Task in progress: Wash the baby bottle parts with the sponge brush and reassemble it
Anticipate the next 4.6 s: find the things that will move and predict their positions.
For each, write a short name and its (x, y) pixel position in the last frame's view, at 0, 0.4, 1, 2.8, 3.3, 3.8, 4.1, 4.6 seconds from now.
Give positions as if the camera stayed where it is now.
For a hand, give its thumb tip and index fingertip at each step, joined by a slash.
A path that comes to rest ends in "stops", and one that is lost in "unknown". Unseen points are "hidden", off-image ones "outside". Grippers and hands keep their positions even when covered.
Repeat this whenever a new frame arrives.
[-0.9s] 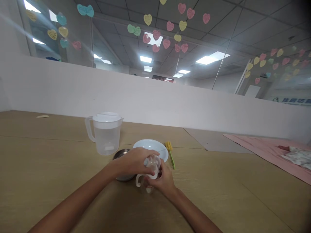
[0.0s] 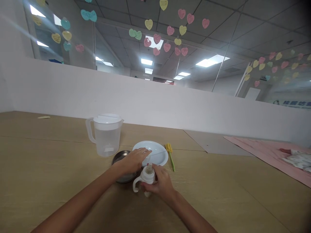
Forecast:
baby bottle body with two handles: (145, 184) (145, 185) (145, 187) hidden hidden (142, 179) stops
white screw collar ring: (148, 175) (148, 174) (152, 175) hidden hidden (145, 167) (147, 157) (143, 133)
clear silicone nipple: (150, 168) (150, 167) hidden hidden hidden hidden (148, 151) (142, 128)
bottle straw with disc and weighted tip: hidden hidden hidden hidden hidden hidden (147, 170) (146, 152)
left hand: (145, 162)/(153, 153) (143, 174)/(149, 170) unknown

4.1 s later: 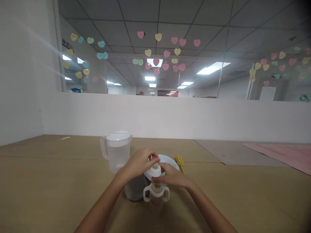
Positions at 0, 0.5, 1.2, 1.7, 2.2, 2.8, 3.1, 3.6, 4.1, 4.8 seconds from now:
white screw collar ring: (155, 171) (150, 147) (145, 153) (146, 154) (148, 157) (155, 156) (157, 152) (154, 154) (156, 153) (170, 158)
clear silicone nipple: (155, 164) (149, 143) (147, 148) (148, 149) (150, 152) (157, 151) (159, 148) (156, 149) (155, 145) (154, 153)
bottle straw with disc and weighted tip: (156, 184) (155, 166) (167, 164) (165, 169) hidden hidden hidden hidden hidden hidden
left hand: (158, 159)/(158, 162) (148, 138)/(149, 138) (147, 144)/(151, 143) (148, 146)/(152, 145) (150, 148)/(154, 149) (157, 150)/(161, 147) (161, 153)/(164, 142) (155, 148)/(159, 145) (155, 143)/(159, 142) (156, 153)/(157, 155)
right hand: (153, 180)/(151, 172) (155, 163)/(152, 160) (170, 163)/(169, 164) (169, 172)/(166, 171) (166, 179)/(163, 178) (151, 165)/(149, 151) (153, 158)/(152, 151) (149, 158)/(150, 155) (152, 158)/(154, 145) (169, 167)/(169, 158)

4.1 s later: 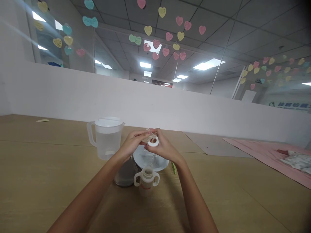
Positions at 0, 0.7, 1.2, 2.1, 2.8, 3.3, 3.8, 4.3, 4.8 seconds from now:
white screw collar ring: (153, 142) (163, 148) (161, 154) (157, 163) stops
clear silicone nipple: (151, 134) (147, 143) hidden hidden hidden hidden hidden hidden hidden
translucent lidded water pitcher: (108, 138) (108, 138) (108, 138) (108, 138) (124, 130) (131, 132) (129, 129) (130, 125) (130, 131)
left hand: (151, 131)/(155, 131) (150, 143)/(150, 144) (141, 156)/(141, 157) (116, 133)/(94, 119) (133, 141)/(132, 117) (139, 145)/(141, 123) (137, 141)/(138, 120) (137, 137)/(139, 116) (137, 142)/(143, 125)
right hand: (146, 147)/(148, 134) (161, 156)/(161, 147) (159, 169)/(159, 163) (181, 156)/(179, 158) (183, 159)/(181, 160) stops

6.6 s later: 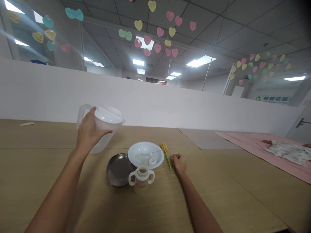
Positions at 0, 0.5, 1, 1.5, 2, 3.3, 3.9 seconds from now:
translucent lidded water pitcher: (103, 128) (96, 138) (96, 141) stops
yellow sponge brush with green handle: (166, 153) (166, 153) (166, 153) (166, 153) (166, 153) (157, 137) (155, 139)
left hand: (112, 128)/(95, 107) (108, 129)/(81, 118) (106, 133)/(81, 123) (110, 135)/(104, 122) (147, 160)/(148, 162) (145, 140)/(142, 136) (144, 137)/(144, 137)
right hand: (175, 156)/(174, 157) (175, 156)/(173, 157) (175, 156)/(173, 157) (174, 156)/(173, 157) (170, 156)/(169, 159) (165, 149)/(163, 149) (162, 150)/(161, 154)

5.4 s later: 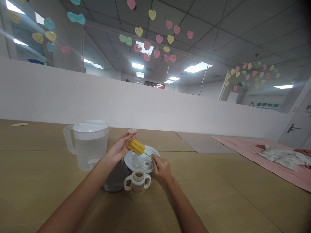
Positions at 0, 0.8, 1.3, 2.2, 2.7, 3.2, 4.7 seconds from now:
clear dome bottle cap: (139, 163) (139, 163) (139, 163) (139, 163) (139, 163) hidden (140, 145)
bottle straw with disc and weighted tip: (131, 137) (133, 139) (129, 141) (110, 173) (109, 177) (107, 183) (107, 183)
yellow sponge brush with green handle: (141, 150) (144, 157) (144, 157) (148, 151) stops
left hand: (133, 135)/(133, 133) (131, 133)/(131, 133) (132, 135)/(131, 132) (112, 164)/(116, 161) unknown
right hand: (154, 161)/(150, 157) (157, 161)/(158, 165) (157, 162)/(157, 166) (159, 159)/(159, 162) (159, 159)/(159, 162) (159, 159)/(159, 162) (158, 160)/(157, 162)

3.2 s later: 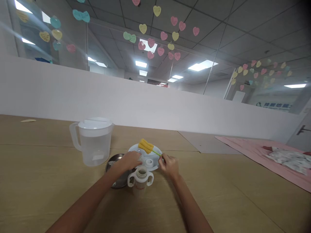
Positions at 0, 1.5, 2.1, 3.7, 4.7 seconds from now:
clear dome bottle cap: hidden (144, 143) (147, 145) (122, 152) hidden

